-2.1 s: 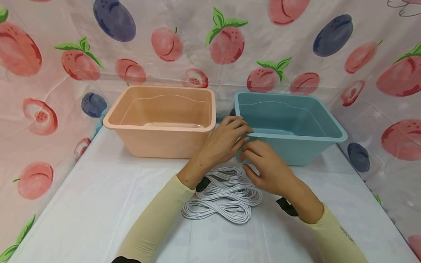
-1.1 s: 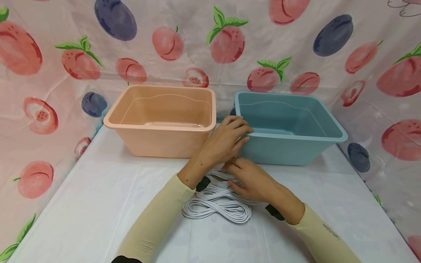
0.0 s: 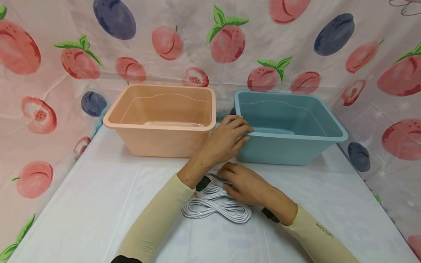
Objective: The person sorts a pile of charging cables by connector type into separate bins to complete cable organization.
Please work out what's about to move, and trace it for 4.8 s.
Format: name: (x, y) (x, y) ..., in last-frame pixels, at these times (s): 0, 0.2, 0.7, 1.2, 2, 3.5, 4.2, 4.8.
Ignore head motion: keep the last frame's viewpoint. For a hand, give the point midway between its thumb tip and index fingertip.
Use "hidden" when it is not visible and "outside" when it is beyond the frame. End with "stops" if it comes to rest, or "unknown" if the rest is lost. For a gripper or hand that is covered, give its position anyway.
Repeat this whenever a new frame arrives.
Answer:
small coiled white charging cable: (217, 176) (217, 176) (217, 176) (220, 176) (220, 176) (226, 175) (235, 173) (244, 166)
right hand: (222, 180) (221, 180) (220, 177) (220, 171) (221, 173) (237, 171) (246, 166) (255, 161)

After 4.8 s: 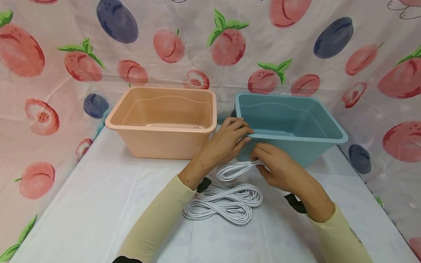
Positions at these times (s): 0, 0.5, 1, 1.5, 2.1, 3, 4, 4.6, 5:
small coiled white charging cable: (241, 169) (250, 164) (258, 159) (263, 151) (269, 140) (280, 128) hidden hidden hidden
right hand: (255, 163) (264, 160) (274, 155) (278, 149) (288, 138) (297, 128) (280, 138) (263, 147) (252, 156)

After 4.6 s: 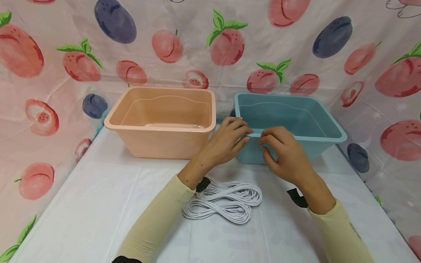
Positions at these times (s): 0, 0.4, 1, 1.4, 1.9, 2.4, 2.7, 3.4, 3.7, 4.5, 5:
thick coiled white USB cable: (233, 193) (233, 193) (233, 193) (233, 193) (233, 193) (233, 193) (233, 193) (233, 193) (222, 192) (225, 192) (225, 190)
right hand: (262, 146) (251, 155) (236, 171) (229, 180) (224, 186) (224, 185) (223, 185) (224, 195) stops

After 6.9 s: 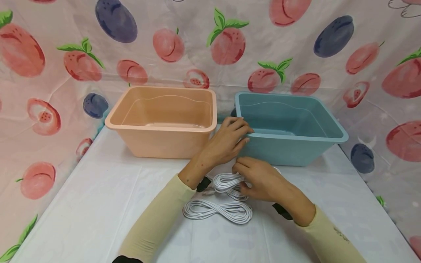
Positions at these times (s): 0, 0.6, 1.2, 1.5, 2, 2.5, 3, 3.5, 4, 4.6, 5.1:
thick coiled white USB cable: (245, 179) (254, 172) (263, 164) (267, 160) (271, 153) (274, 147) (278, 143) (282, 140) (286, 135) (292, 130) (291, 130)
right hand: (239, 178) (247, 172) (254, 165) (258, 160) (261, 156) (267, 149) (272, 145) (279, 140) (283, 135) (289, 128) (287, 128)

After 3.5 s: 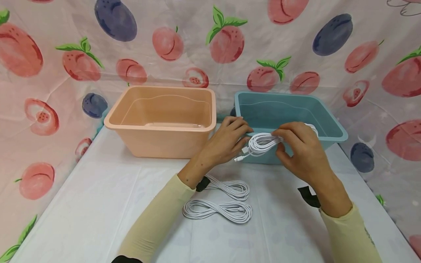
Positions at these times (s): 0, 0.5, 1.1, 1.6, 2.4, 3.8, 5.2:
thick coiled white USB cable: (282, 139) (286, 134) (291, 129) (291, 129) (290, 130) hidden hidden
right hand: (278, 138) (283, 133) (289, 127) (286, 127) (286, 127) (268, 142) (240, 166)

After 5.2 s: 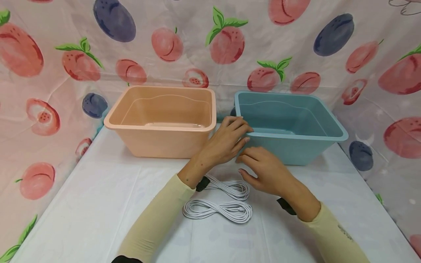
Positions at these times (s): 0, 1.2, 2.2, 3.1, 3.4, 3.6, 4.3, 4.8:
right hand: (240, 167) (229, 183) (226, 188) (225, 188) (225, 189) (225, 189) (228, 185) (233, 181)

